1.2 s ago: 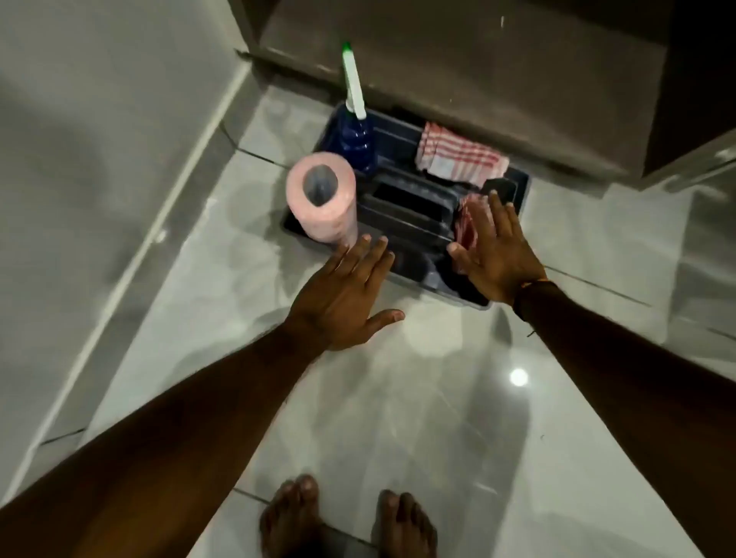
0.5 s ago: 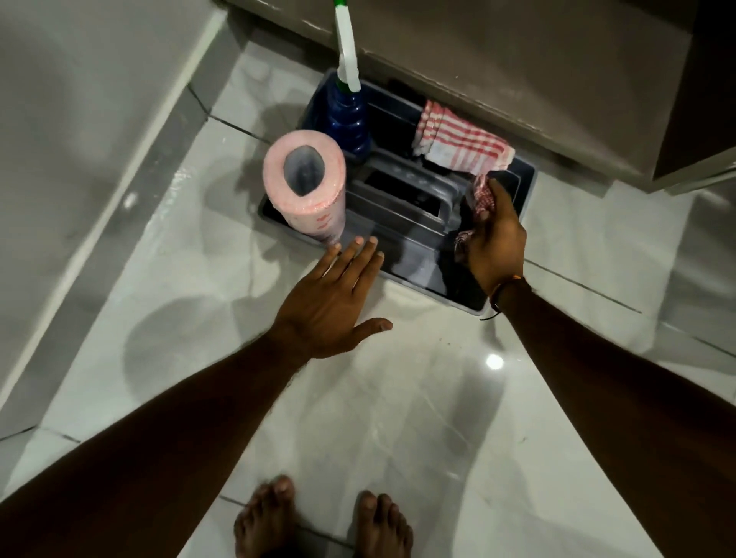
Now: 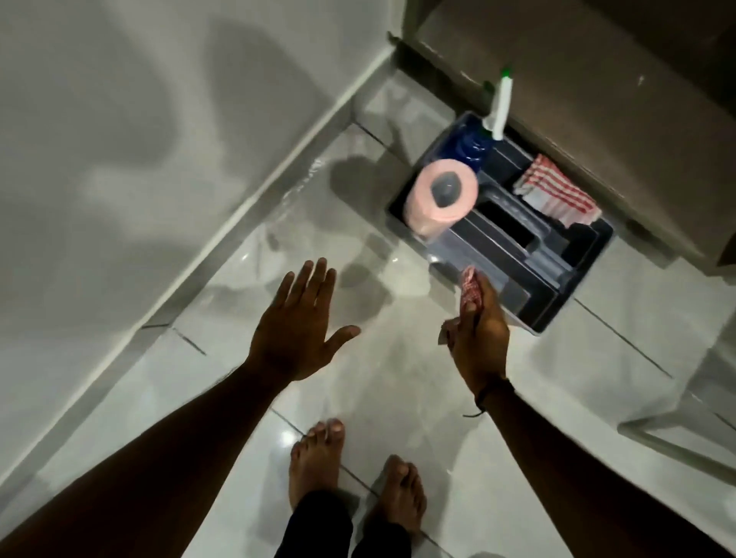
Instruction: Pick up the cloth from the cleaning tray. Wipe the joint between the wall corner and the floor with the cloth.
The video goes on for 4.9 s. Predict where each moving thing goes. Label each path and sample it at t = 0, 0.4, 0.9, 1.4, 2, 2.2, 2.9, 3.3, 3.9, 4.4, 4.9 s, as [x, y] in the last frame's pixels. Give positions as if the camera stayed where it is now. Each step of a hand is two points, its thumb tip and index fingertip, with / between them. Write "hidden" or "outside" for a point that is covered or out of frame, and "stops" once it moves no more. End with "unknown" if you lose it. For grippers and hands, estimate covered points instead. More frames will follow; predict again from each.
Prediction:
small red-and-white checked cloth: [469, 292] [315, 258] [326, 198] [322, 164] [209, 291] [215, 287] [327, 160] [226, 270] [216, 285] [349, 141] [212, 296]
left hand: [355, 324]/[326, 271] [261, 359]/[229, 327] [271, 356]/[237, 327] [267, 359]/[237, 327] [261, 359]/[232, 328] [259, 361]/[231, 329] [255, 365]/[232, 333] [252, 380]/[224, 344] [248, 387]/[218, 351] [247, 390]/[221, 354] [239, 385]/[206, 358]
right hand: [467, 300]/[474, 269] [340, 284]/[322, 250] [317, 223]/[326, 194] [313, 182]/[322, 158] [220, 316]/[200, 293] [242, 293]/[212, 294] [324, 178]/[326, 170] [226, 297]/[216, 276] [234, 299]/[208, 289] [336, 155]/[348, 142] [198, 328]/[194, 300]

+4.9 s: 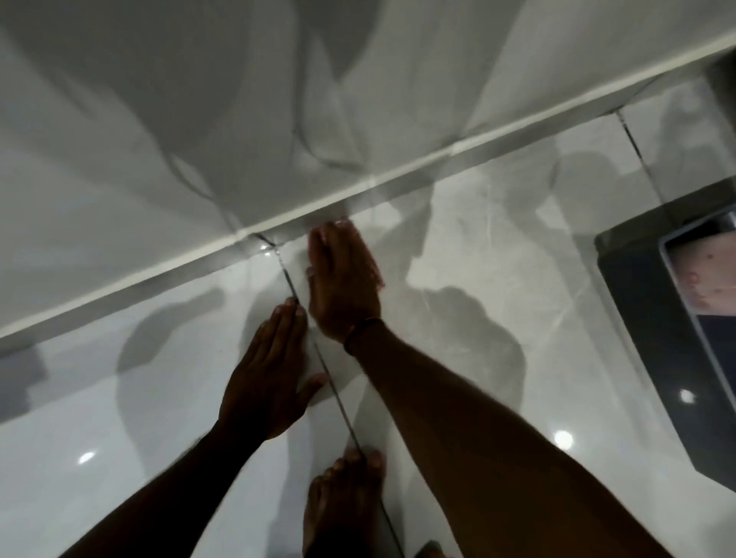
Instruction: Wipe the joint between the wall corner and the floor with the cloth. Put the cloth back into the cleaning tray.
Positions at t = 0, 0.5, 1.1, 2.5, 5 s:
small red-and-white checked cloth: [348, 239] [336, 227] [461, 183] [488, 171] outside
left hand: [325, 368]/[298, 311] [325, 367]/[291, 311] [327, 365]/[290, 316] [339, 347]/[298, 305] outside
right hand: [313, 270]/[322, 233] [352, 252]/[330, 224] [463, 225]/[446, 180] [496, 204]/[471, 175] outside

